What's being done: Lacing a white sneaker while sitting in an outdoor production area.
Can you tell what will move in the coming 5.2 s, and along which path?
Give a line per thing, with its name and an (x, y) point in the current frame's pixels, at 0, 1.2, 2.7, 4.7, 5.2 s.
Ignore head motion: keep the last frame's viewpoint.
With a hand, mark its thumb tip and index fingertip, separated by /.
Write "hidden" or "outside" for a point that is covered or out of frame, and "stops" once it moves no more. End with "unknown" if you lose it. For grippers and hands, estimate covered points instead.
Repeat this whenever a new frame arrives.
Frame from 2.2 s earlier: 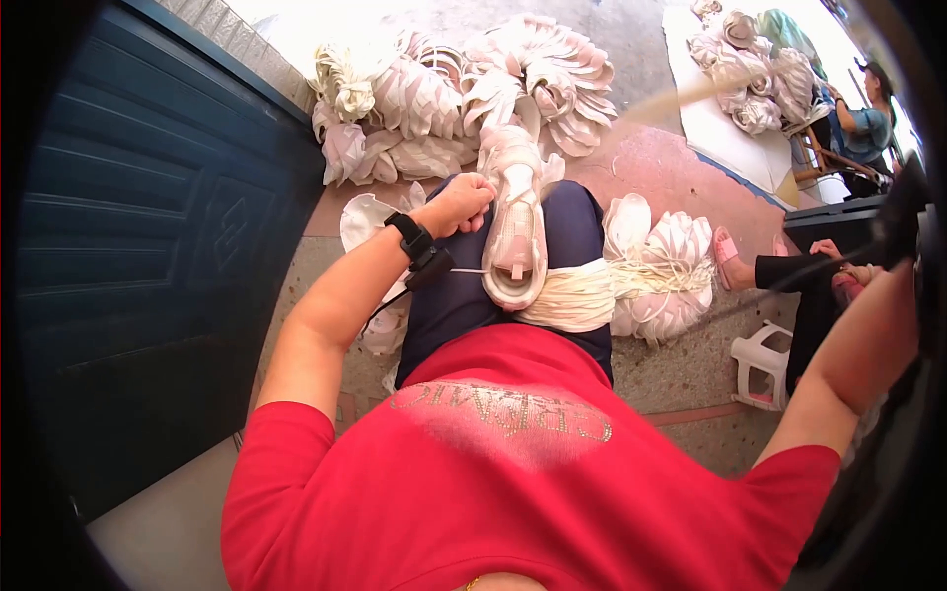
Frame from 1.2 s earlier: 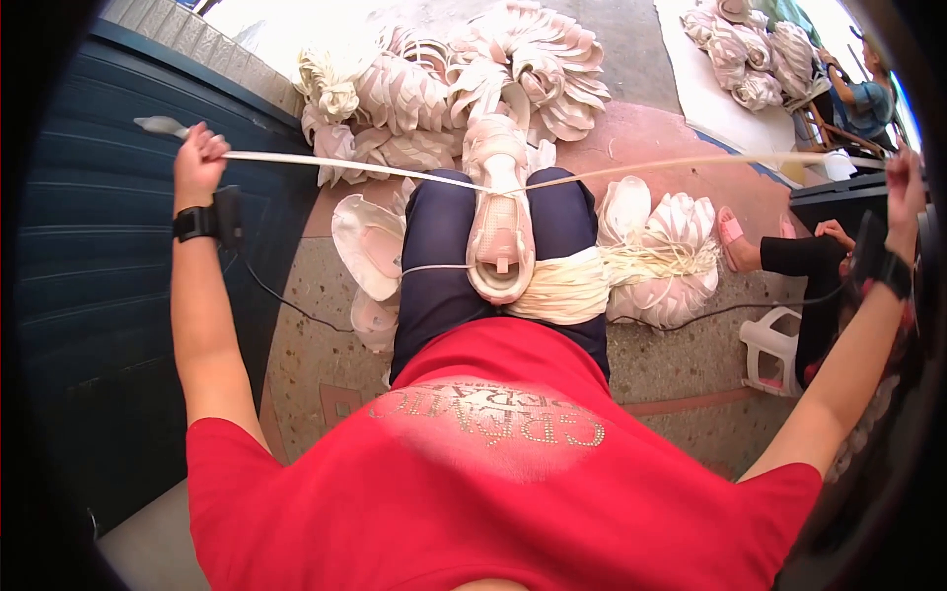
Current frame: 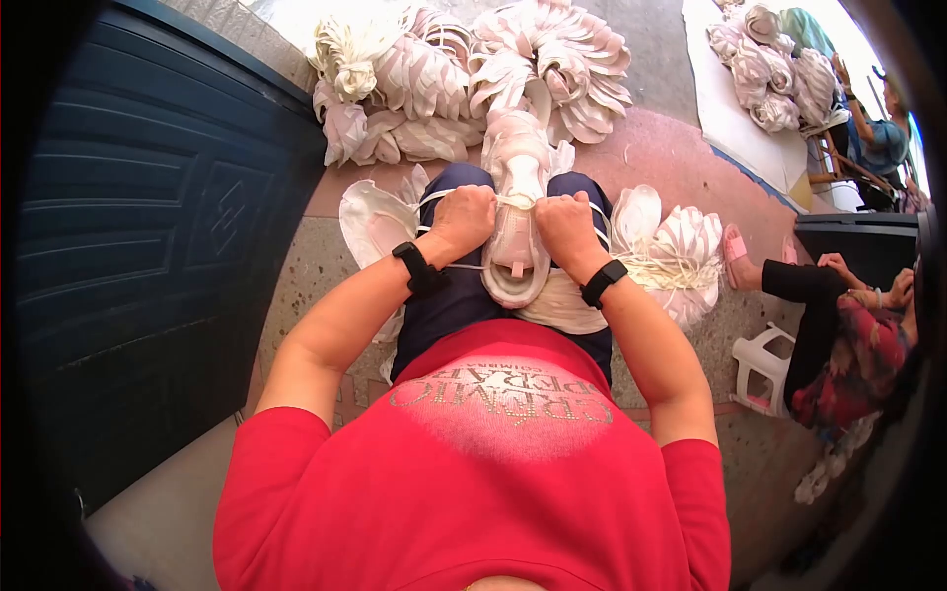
flat white shoelace: (516, 202) (522, 200) (548, 209) (527, 199) (521, 207)
left hand: (492, 200)/(488, 203) (503, 216)/(490, 205) (520, 173)/(519, 168) (391, 77)/(387, 90) (377, 140)/(377, 146)

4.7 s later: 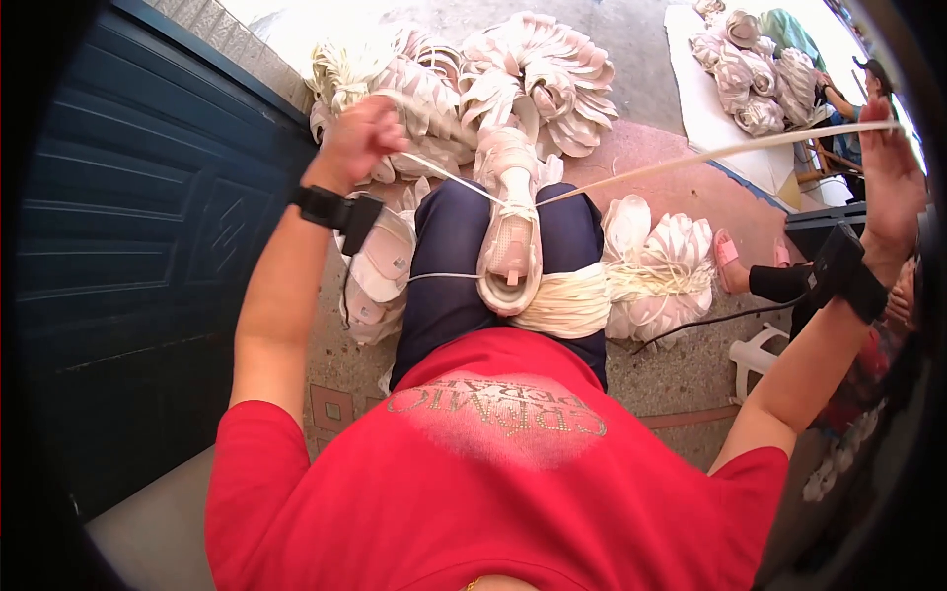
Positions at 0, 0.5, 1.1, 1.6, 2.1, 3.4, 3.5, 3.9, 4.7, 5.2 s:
flat white shoelace: (516, 207) (513, 218) (509, 217) (512, 217) (513, 217) (541, 227) (538, 224) (516, 218) (509, 220) (522, 227)
left hand: (387, 95)/(383, 108) (375, 156)/(375, 162) (476, 222)/(472, 222) (490, 222)/(481, 222) (495, 241)/(482, 234) (537, 193)/(537, 175) (513, 184)/(515, 170) (493, 207)/(503, 177) unknown

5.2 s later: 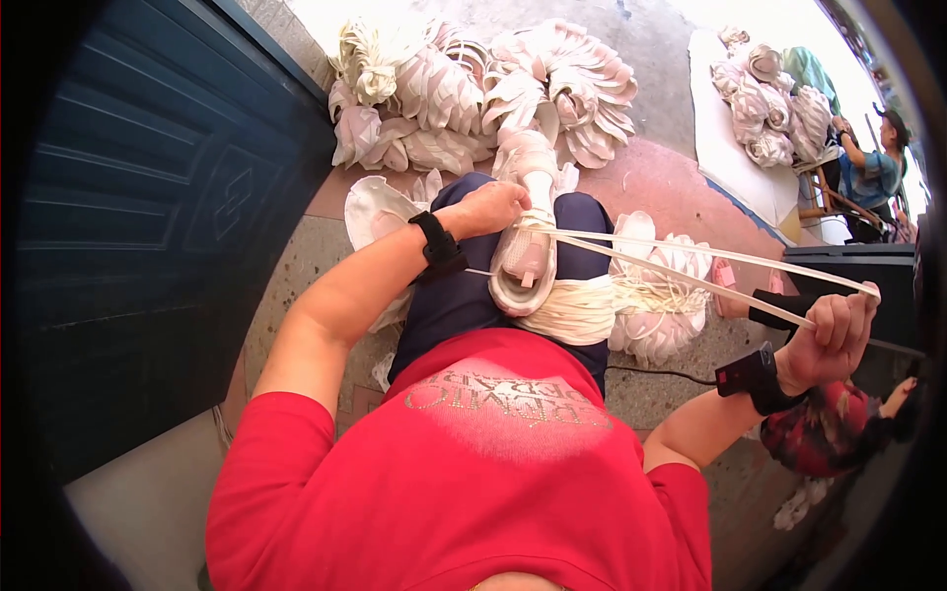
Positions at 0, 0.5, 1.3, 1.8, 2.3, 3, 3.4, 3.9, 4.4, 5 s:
flat white shoelace: (547, 229) (550, 229) (542, 231) (531, 221) (519, 220) (536, 223) (538, 224) (533, 222) (549, 232) (531, 228)
left hand: (518, 207)/(522, 204) (520, 217)/(512, 218) (533, 219)/(532, 217) (514, 183)/(515, 194) (342, 104)/(355, 110) (517, 237)/(517, 232) (527, 236)/(523, 238) (527, 231)/(534, 214) (545, 240)/(538, 230) (521, 262)/(521, 255)
right hand: (874, 306)/(873, 312) (851, 296)/(852, 292) (873, 368)/(862, 383) (782, 237)/(776, 219) (554, 248)/(561, 256) (557, 257)/(565, 245) (552, 259)/(555, 227) (551, 252)/(551, 218) (572, 215)/(570, 210) (551, 238)/(550, 235)

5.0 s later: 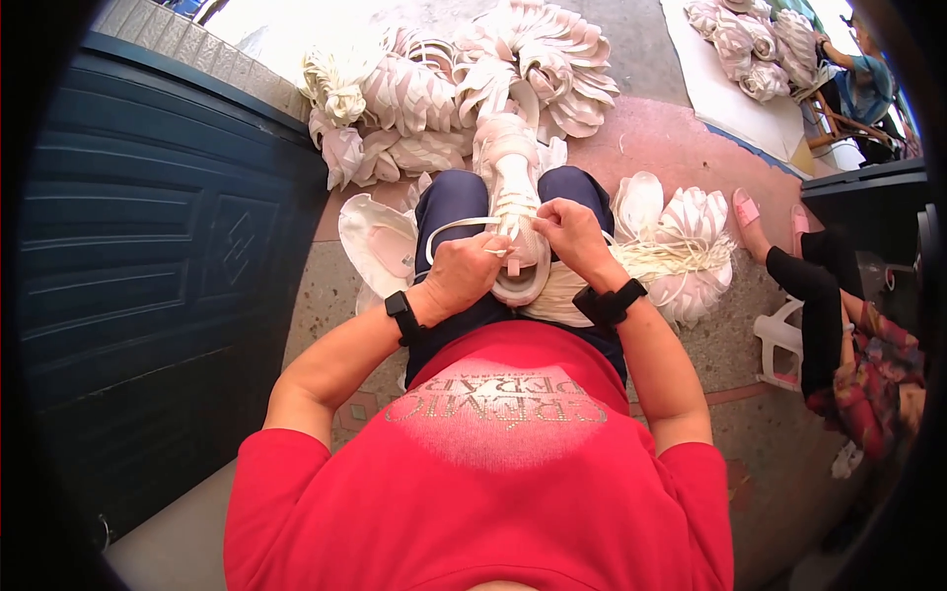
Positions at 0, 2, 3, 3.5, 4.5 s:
left hand: (507, 252)/(507, 246) (502, 223)/(500, 227) (384, 175)/(386, 173) (482, 215)/(483, 204) (499, 209)/(492, 207)
right hand: (538, 221)/(537, 218) (515, 211)/(513, 206) (624, 216)/(616, 217) (529, 217)/(521, 209) (537, 219)/(538, 214)

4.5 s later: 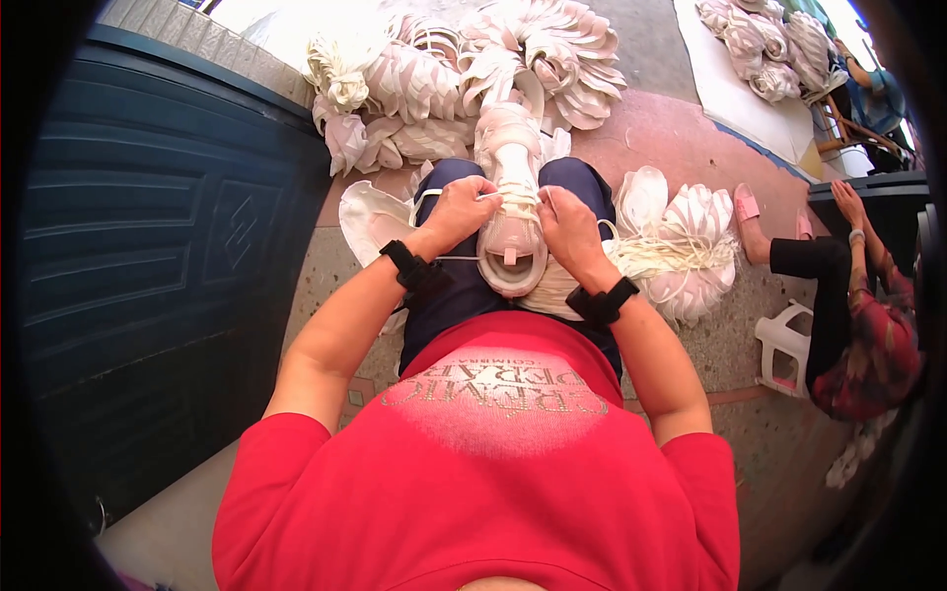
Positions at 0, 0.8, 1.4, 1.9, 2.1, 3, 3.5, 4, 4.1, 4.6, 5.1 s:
flat white shoelace: (515, 202) (519, 206) (523, 200) (536, 202) (529, 195) (501, 206) (512, 209) (519, 206) (517, 203) (516, 202) (542, 209)
left hand: (500, 198)/(493, 196) (498, 213)/(489, 205) (516, 207)/(518, 197) (536, 200)/(531, 195) (527, 197)/(522, 189) (242, 112)/(250, 94) (480, 219)/(479, 222) (491, 222)/(490, 219) (487, 218)/(484, 217) (494, 229)/(486, 222) (549, 192)/(554, 168)
right hand: (537, 209)/(539, 204) (548, 224)/(548, 212) (548, 200)/(546, 188) (541, 194)/(542, 187) (530, 198)/(531, 190) (584, 170)/(588, 172) (675, 163)/(674, 149) (560, 233)/(561, 231) (561, 226)/(562, 223) (549, 221)/(548, 211) (540, 233)/(548, 229)

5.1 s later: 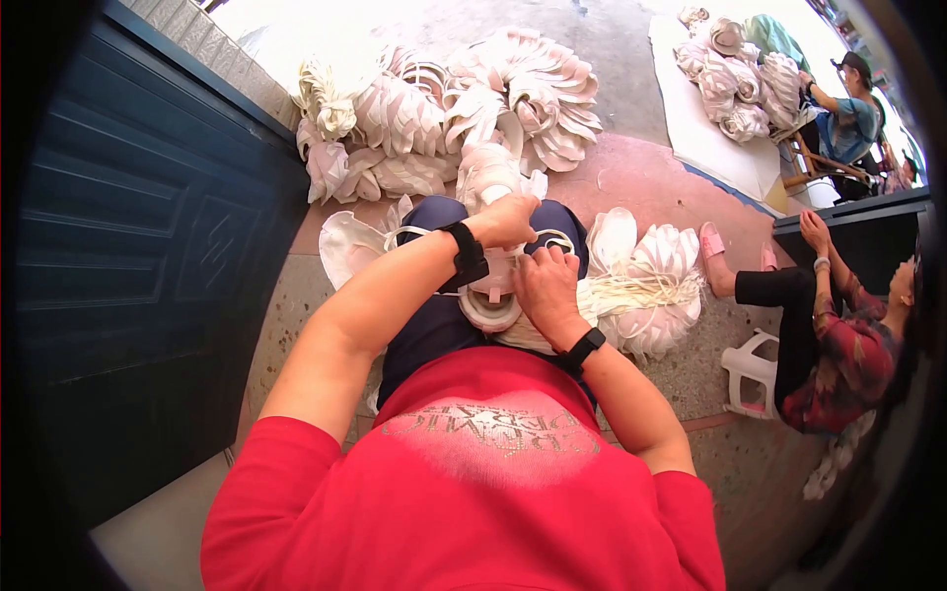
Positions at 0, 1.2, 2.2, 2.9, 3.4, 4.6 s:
flat white shoelace: (521, 248) (502, 246) (487, 246) (513, 245) (488, 250) (492, 249)
left hand: (528, 232)/(533, 210) (476, 225)/(482, 206) (445, 235)/(446, 231) (518, 233)/(529, 220) (379, 140)/(386, 144) (458, 262)/(455, 264)
right hand: (519, 271)/(526, 268) (742, 157)/(711, 149) (488, 263)/(493, 276) (708, 168)/(657, 158) (700, 134)/(695, 154) (519, 273)/(519, 270)

